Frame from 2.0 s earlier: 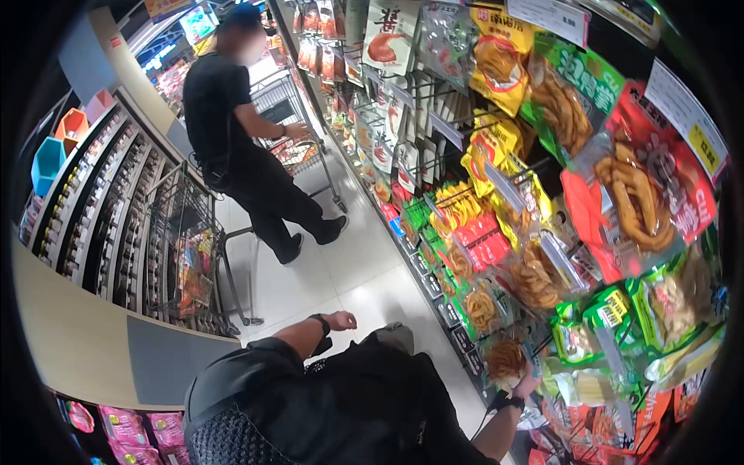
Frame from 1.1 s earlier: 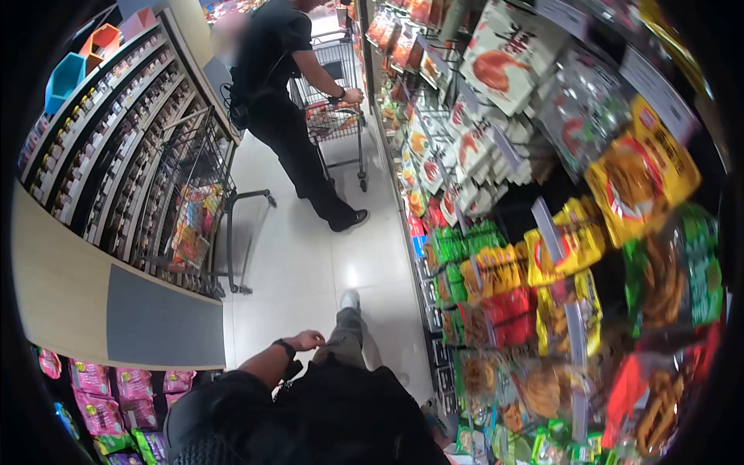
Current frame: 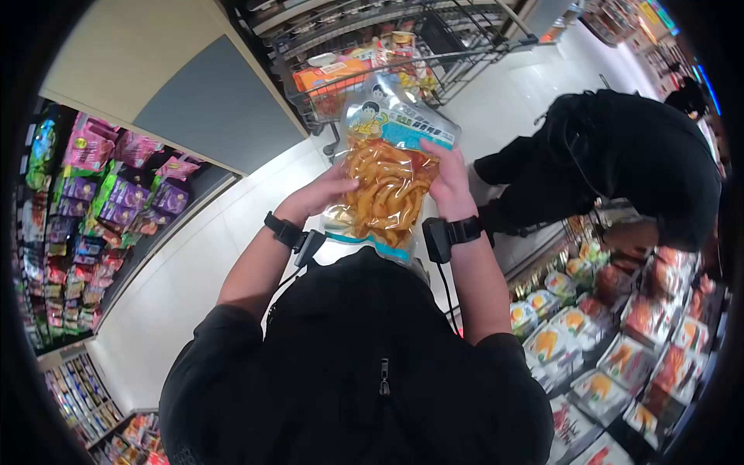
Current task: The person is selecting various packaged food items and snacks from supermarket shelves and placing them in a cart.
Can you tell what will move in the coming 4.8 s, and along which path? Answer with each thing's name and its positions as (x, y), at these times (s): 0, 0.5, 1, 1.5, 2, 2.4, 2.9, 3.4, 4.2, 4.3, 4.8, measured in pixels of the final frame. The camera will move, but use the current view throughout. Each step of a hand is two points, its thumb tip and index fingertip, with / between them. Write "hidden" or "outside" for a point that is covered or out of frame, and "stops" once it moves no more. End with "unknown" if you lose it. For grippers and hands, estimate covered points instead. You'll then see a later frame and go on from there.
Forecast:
clear and teal bag of chicken feet snack: (386, 172) (401, 103) (395, 6) (393, 31) (431, 67) (402, 46) (444, 50) (461, 84) (471, 126) (472, 131) (477, 116)
left hand: (359, 181)/(373, 158) (386, 124)/(375, 98) (374, 57)/outside (366, 38)/(367, 31) (406, 52)/(392, 61) (388, 44)/(387, 46) (430, 42)/(421, 34) (452, 78)/(445, 63) (458, 130)/(442, 113) (460, 132)/(446, 117) (466, 116)/(457, 96)
right hand: (425, 139)/(429, 126) (428, 73)/(427, 62) (425, 20)/(436, 18) outside (442, 44)/(430, 46) (425, 46)/(416, 40) (460, 54)/(461, 49) (470, 90)/(479, 87) (486, 133)/(484, 113) (483, 132)/(483, 112) (505, 117)/(494, 103)

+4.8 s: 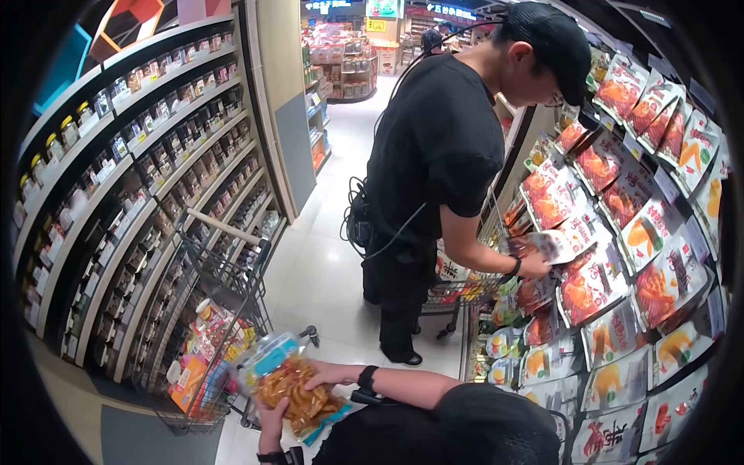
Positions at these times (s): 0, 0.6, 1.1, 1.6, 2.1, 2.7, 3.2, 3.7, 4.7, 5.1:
clear and teal bag of chicken feet snack: (292, 391) (310, 399) (305, 405) (302, 410) (291, 428) (312, 454) (279, 448) (295, 425) (316, 353) (279, 351)
left hand: (287, 397)/(269, 380) (302, 411)/(283, 397) (297, 412)/(277, 399) (295, 421)/(275, 407) (292, 429)/(279, 419) (305, 464)/(286, 462) (271, 454)/(254, 446) (281, 429)/(265, 416) (307, 372)/(287, 365) (284, 372)/(267, 372)
right hand: (306, 383)/(294, 361) (323, 399)/(318, 371) (314, 400)/(311, 375) (312, 406)/(306, 384) (307, 418)/(303, 400) (315, 442)/(303, 431) (280, 442)/(288, 412) (303, 420)/(301, 415) (328, 348)/(316, 340) (287, 348)/(279, 331)

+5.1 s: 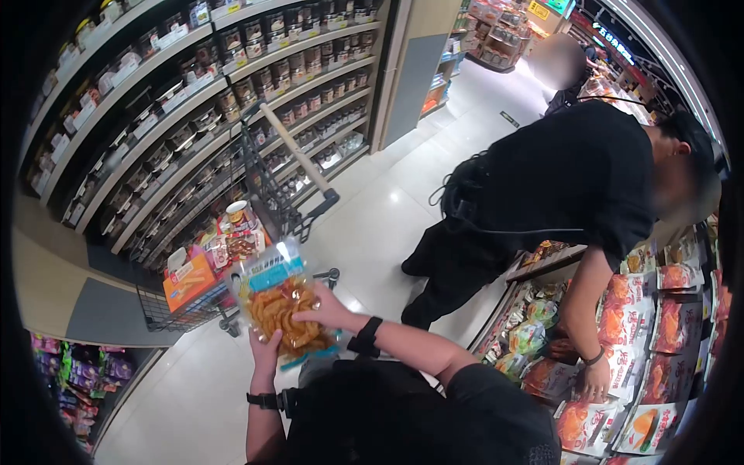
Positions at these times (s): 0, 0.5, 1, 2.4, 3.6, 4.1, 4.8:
clear and teal bag of chicken feet snack: (285, 307) (247, 237) (268, 242) (319, 216) (329, 216) (324, 214) (304, 216)
left hand: (279, 329)/(262, 316) (245, 260)/(226, 253) (261, 259)/(245, 254) (309, 237)/(289, 231) (321, 234)/(304, 227) (316, 231)/(302, 233) (291, 227)/(293, 223)
right hand: (295, 314)/(295, 287) (251, 240)/(255, 223) (271, 235)/(273, 227) (333, 209)/(334, 197) (344, 210)/(344, 202) (341, 207)/(338, 200) (311, 209)/(312, 204)

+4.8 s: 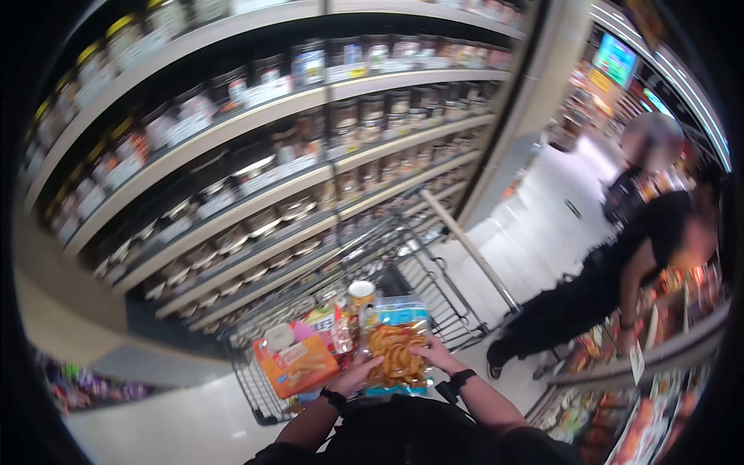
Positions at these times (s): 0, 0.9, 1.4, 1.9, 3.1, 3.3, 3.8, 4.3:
clear and teal bag of chicken feet snack: (398, 346) (360, 341) (375, 348) (379, 331) (382, 347) (390, 346) (387, 348) (387, 355)
left hand: (382, 355)/(379, 345) (340, 356)/(332, 337) (347, 354)/(354, 352) (315, 368)/(320, 372) (282, 413)/(274, 417) (286, 410)/(280, 416) (285, 418)/(281, 422) (296, 436)/(291, 438)
right hand: (410, 347)/(408, 336) (373, 324)/(370, 325) (396, 328)/(389, 327) (396, 318)/(389, 316) (395, 359)/(410, 361) (402, 363)/(414, 359) stops

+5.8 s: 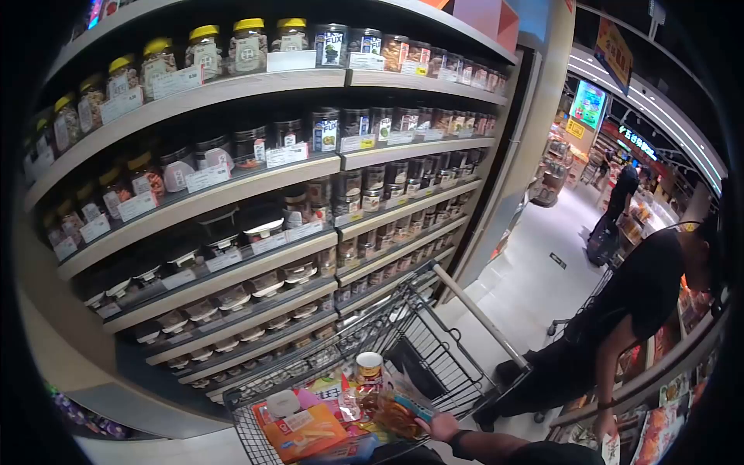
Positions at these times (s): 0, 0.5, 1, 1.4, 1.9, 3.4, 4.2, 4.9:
clear and teal bag of chicken feet snack: hidden (402, 412) (402, 419) (403, 425) (417, 418) (418, 420) (409, 409) (398, 398)
small lidded plastic tub of dark snacks: hidden hidden hidden hidden hidden (271, 349) (289, 388) (337, 392)

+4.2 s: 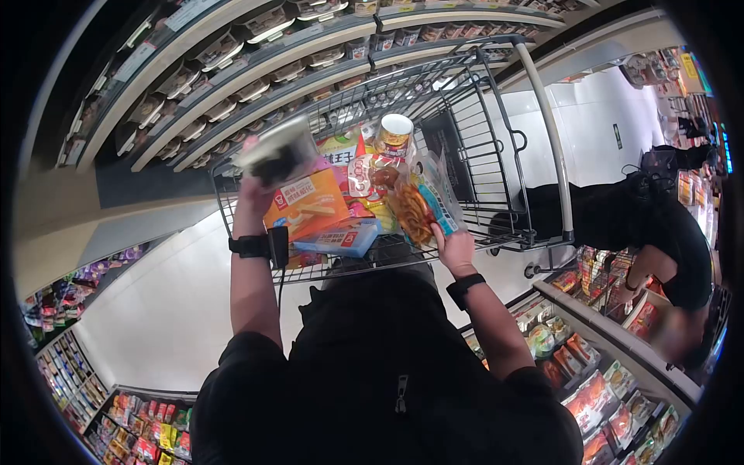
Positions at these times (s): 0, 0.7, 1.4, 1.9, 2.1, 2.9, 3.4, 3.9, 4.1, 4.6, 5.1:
clear and teal bag of chicken feet snack: (424, 203) (416, 185) (410, 187) (420, 185) (417, 177) (429, 180) (426, 215) (408, 249) (386, 294) (368, 318) (363, 329)
metal shopping cart with groceries: (378, 174) (378, 174) (378, 174) (378, 174) (442, 178) (457, 216) (448, 263) (419, 319) (368, 383) (323, 404) (332, 405)
small lidded plastic tub of dark snacks: (280, 157) (348, 157) (345, 175) stops
left hand: (261, 173)/(262, 137) (358, 177)/(339, 158) (342, 213)/(340, 207) (333, 234)/(325, 234) (330, 228)/(320, 231) (316, 235)/(308, 238) (322, 262)/(315, 264) (324, 296)/(319, 297) (318, 328)/(313, 327) (311, 350)/(308, 349) (304, 360)/(298, 358)
right hand: (432, 224)/(447, 236) (425, 205)/(438, 219) (423, 208)/(436, 222) (425, 203)/(437, 215) (424, 197)/(434, 209) (420, 207)/(427, 217) (423, 239)/(430, 240) (411, 268)/(422, 269) (397, 304)/(413, 299) (380, 324)/(396, 321) (371, 338)/(387, 333)

